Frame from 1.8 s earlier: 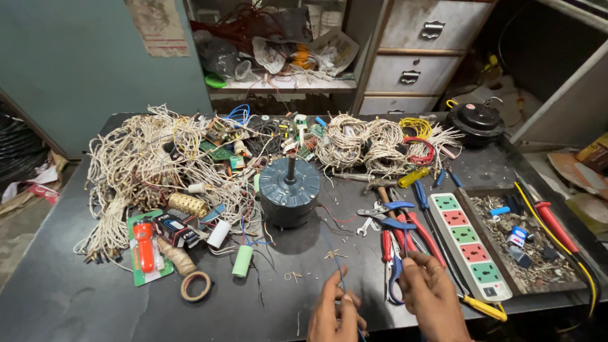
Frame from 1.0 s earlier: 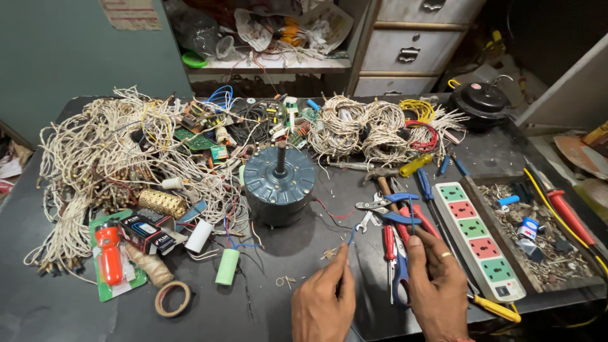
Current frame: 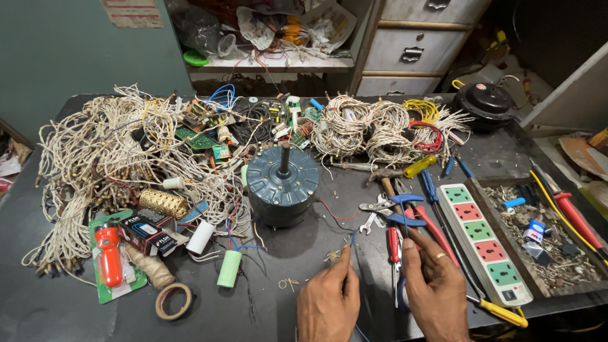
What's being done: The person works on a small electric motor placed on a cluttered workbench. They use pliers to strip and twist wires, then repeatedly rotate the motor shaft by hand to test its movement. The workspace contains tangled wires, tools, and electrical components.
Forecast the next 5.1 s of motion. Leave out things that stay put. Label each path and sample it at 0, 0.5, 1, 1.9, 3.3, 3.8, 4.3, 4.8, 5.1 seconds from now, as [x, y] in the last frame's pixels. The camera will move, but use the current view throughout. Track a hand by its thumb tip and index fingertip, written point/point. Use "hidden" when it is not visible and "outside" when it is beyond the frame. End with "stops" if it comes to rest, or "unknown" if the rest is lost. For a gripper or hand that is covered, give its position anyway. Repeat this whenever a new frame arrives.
thin blue wire lead: [406, 224] [382, 224] [380, 221] [377, 221] stops
right hand: [406, 248]/[406, 233] [389, 248]/[392, 232] [386, 240]/[389, 226] [382, 240]/[385, 225] [381, 241]/[386, 230] stops

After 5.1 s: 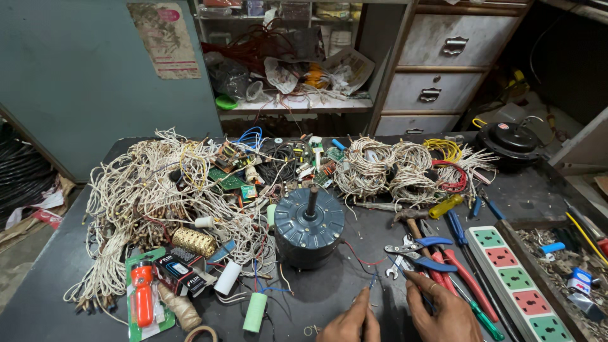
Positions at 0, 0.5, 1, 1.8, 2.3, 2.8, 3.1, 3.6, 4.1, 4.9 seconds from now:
thin blue wire lead: [371, 283] [342, 258] [296, 225] [302, 226] [302, 228] [369, 274] [375, 286] [379, 289] stops
thin blue wire lead: [401, 268] [398, 274] [402, 273] [404, 284] [403, 287] [412, 269] [414, 268] [411, 269] [405, 268] [401, 268]
left hand: [364, 309]/[363, 288] [346, 294]/[336, 263] [301, 257]/[289, 232] [305, 260]/[295, 234] [306, 257]/[295, 236] [362, 306]/[360, 285] [366, 317]/[367, 296] [370, 317]/[372, 298] stops
right hand: [409, 288]/[413, 275] [404, 295]/[405, 278] [411, 296]/[414, 279] [412, 301]/[416, 287] [410, 305]/[416, 289] [420, 288]/[426, 274] [420, 288]/[427, 276] [416, 290]/[423, 277] [409, 288]/[414, 273] [407, 289]/[412, 273]

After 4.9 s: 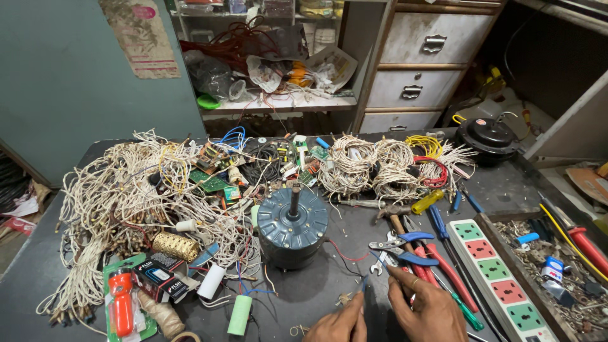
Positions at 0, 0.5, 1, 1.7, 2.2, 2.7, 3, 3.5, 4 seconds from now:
thin blue wire lead: [364, 286] [362, 288] [358, 291] [356, 285] [355, 286] [353, 288] stops
thin blue wire lead: [384, 264] [385, 266] [380, 271] [378, 277] [378, 279] [378, 279] [378, 280] [378, 283] [375, 286]
left hand: [358, 314]/[358, 293] [355, 318]/[355, 298] [346, 319]/[348, 301] [343, 316]/[349, 293] [343, 318]/[347, 292] [339, 320]/[343, 295] [334, 321]/[340, 296] [342, 318]/[342, 295] [339, 315]/[342, 295]
right hand: [389, 284]/[394, 269] [389, 285]/[395, 271] [385, 292]/[390, 273] [381, 297]/[386, 277] [380, 298]/[385, 278] [380, 298]/[385, 279] [380, 300]/[386, 281] [380, 301]/[386, 286] [375, 309]/[386, 299]

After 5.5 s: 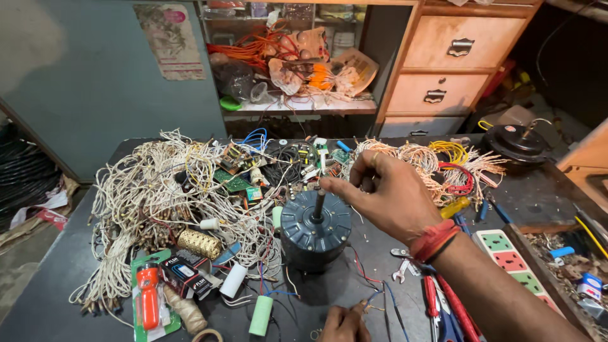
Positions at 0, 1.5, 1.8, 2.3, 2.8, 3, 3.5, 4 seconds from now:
right hand: [325, 186]/[359, 190] [327, 185]/[362, 189] [330, 178]/[362, 181] [322, 200]/[320, 190] [320, 202]/[315, 190] [321, 204]/[317, 192] [321, 203]/[317, 192] [319, 201]/[324, 190]

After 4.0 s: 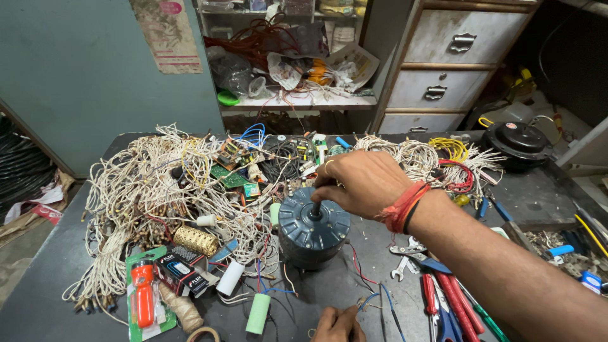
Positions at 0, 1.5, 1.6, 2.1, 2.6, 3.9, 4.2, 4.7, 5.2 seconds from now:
thin blue wire lead: [389, 296] [389, 296] [390, 300] [393, 295] [403, 283] [392, 294] stops
right hand: [317, 198]/[321, 186] [390, 333]/[404, 317] [393, 334]/[404, 316] [395, 326]/[405, 315] [400, 304]/[412, 295] [394, 322]/[408, 318] [394, 323]/[408, 317] [399, 317]/[413, 314] [406, 296]/[415, 293]

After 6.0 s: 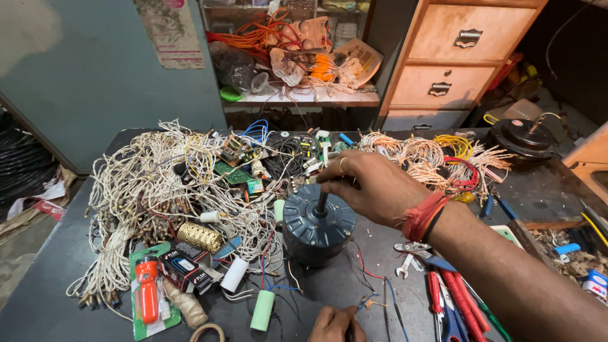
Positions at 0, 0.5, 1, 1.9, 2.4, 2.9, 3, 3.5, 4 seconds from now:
thin blue wire lead: [365, 299] [362, 302] [363, 303] [362, 303] [363, 294] [377, 290] [378, 289] [375, 294] [371, 299]
thin blue wire lead: [393, 292] [393, 292] [393, 292] [393, 292] [398, 297] [423, 289] [424, 289] [412, 291] [403, 289]
left hand: [348, 322]/[351, 309] [345, 321]/[348, 308] [345, 321]/[349, 309] [346, 319]/[349, 307] [349, 311]/[349, 299] [366, 308]/[367, 296] [366, 310]/[367, 296] [362, 314]/[365, 300] [356, 321]/[360, 304]
right hand: [324, 191]/[319, 181] [315, 195]/[321, 186] [313, 194]/[308, 177] [351, 178]/[374, 185] [418, 335]/[414, 320] [422, 321]/[432, 301] [422, 324]/[430, 302] [413, 329]/[421, 305] [404, 325]/[412, 297]

